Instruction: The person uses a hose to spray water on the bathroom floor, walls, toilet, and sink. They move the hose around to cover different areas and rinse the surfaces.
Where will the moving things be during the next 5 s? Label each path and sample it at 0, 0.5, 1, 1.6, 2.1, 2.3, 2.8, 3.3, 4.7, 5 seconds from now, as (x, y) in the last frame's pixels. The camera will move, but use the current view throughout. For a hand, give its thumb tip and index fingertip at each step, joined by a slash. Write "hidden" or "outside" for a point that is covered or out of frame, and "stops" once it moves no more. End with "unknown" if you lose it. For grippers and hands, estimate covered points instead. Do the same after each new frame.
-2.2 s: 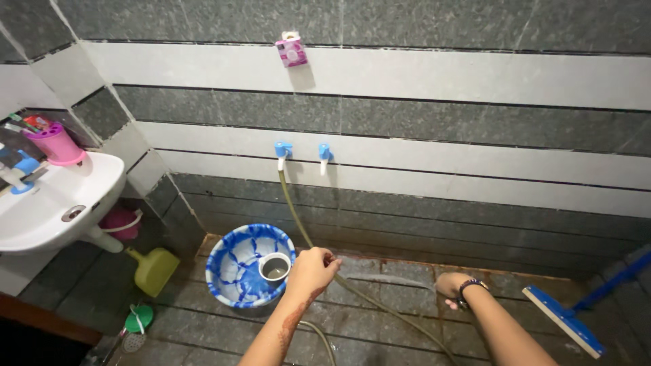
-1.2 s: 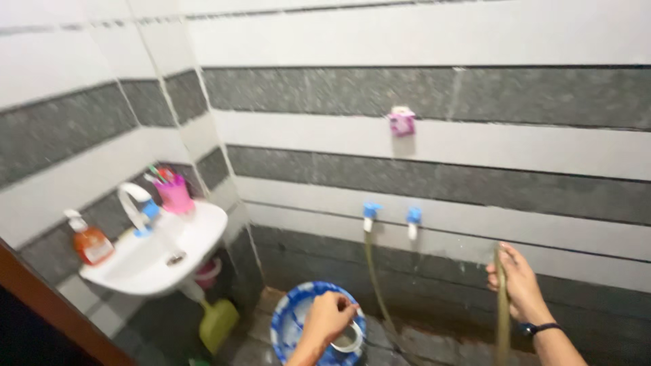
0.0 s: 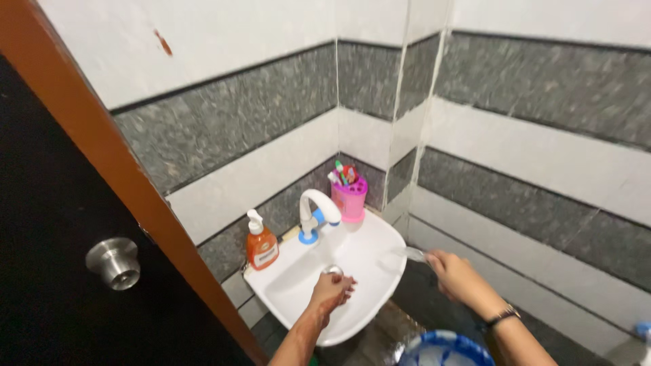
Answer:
olive green water hose: (498, 348) (432, 365) outside outside outside outside outside outside outside outside
left hand: (350, 280)/(354, 287) (342, 291)/(351, 301) (323, 298)/(335, 302) (315, 321)/(315, 310) (326, 334)/(320, 323) (330, 327)/(323, 319) (333, 319)/(326, 313) (350, 316)/(345, 310) (366, 348)/(374, 343) (368, 346)/(374, 344)
right hand: (431, 258)/(427, 261) (357, 298)/(352, 310) (327, 317)/(327, 330) (371, 282)/(374, 285) (403, 303)/(408, 308) (395, 312)/(399, 318) (394, 312)/(397, 318) (386, 309)/(377, 318) (349, 297)/(365, 311) (353, 309)/(364, 311)

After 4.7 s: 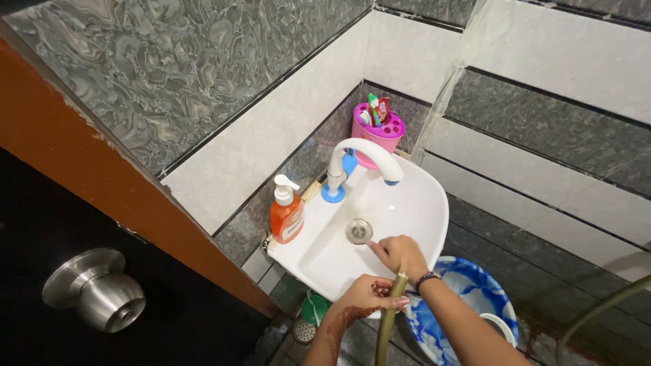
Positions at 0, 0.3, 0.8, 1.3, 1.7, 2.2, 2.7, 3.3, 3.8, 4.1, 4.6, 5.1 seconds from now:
olive green water hose: (387, 322) (388, 321) (397, 311) (405, 313) (425, 331) (406, 267) (473, 280) outside outside outside outside outside
left hand: (403, 302)/(406, 293) (403, 299)/(407, 294) (402, 271)/(405, 272) (395, 250)/(399, 248) (401, 240)/(407, 246) (371, 224)/(378, 238) (409, 221)/(407, 223) (492, 240)/(488, 239) outside outside outside outside
right hand: (369, 245)/(387, 259) (378, 259)/(390, 260) (404, 241)/(394, 255) (409, 258)/(408, 247) (413, 259)/(416, 235) (406, 273)/(404, 251) (470, 282)/(473, 271) outside outside unknown

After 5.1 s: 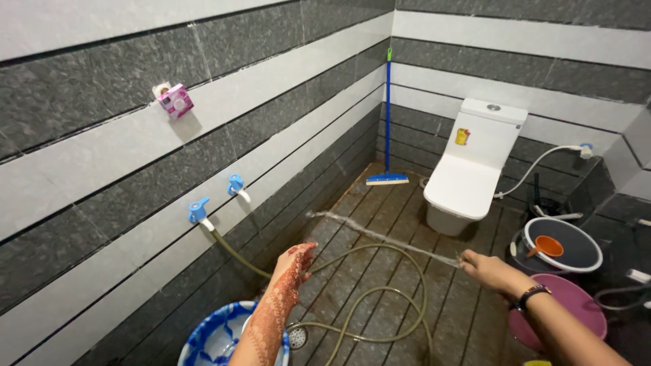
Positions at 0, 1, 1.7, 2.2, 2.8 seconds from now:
olive green water hose: (419, 271) (418, 290) stops
left hand: (310, 247)/(313, 247) (301, 262)/(306, 263) (293, 262)/(297, 263) (287, 263)/(294, 263) (284, 262)/(291, 261)
right hand: (464, 265)/(463, 261) (455, 323)/(447, 321) (459, 328)/(464, 326) (469, 330)/(474, 325) (448, 343)/(451, 339)

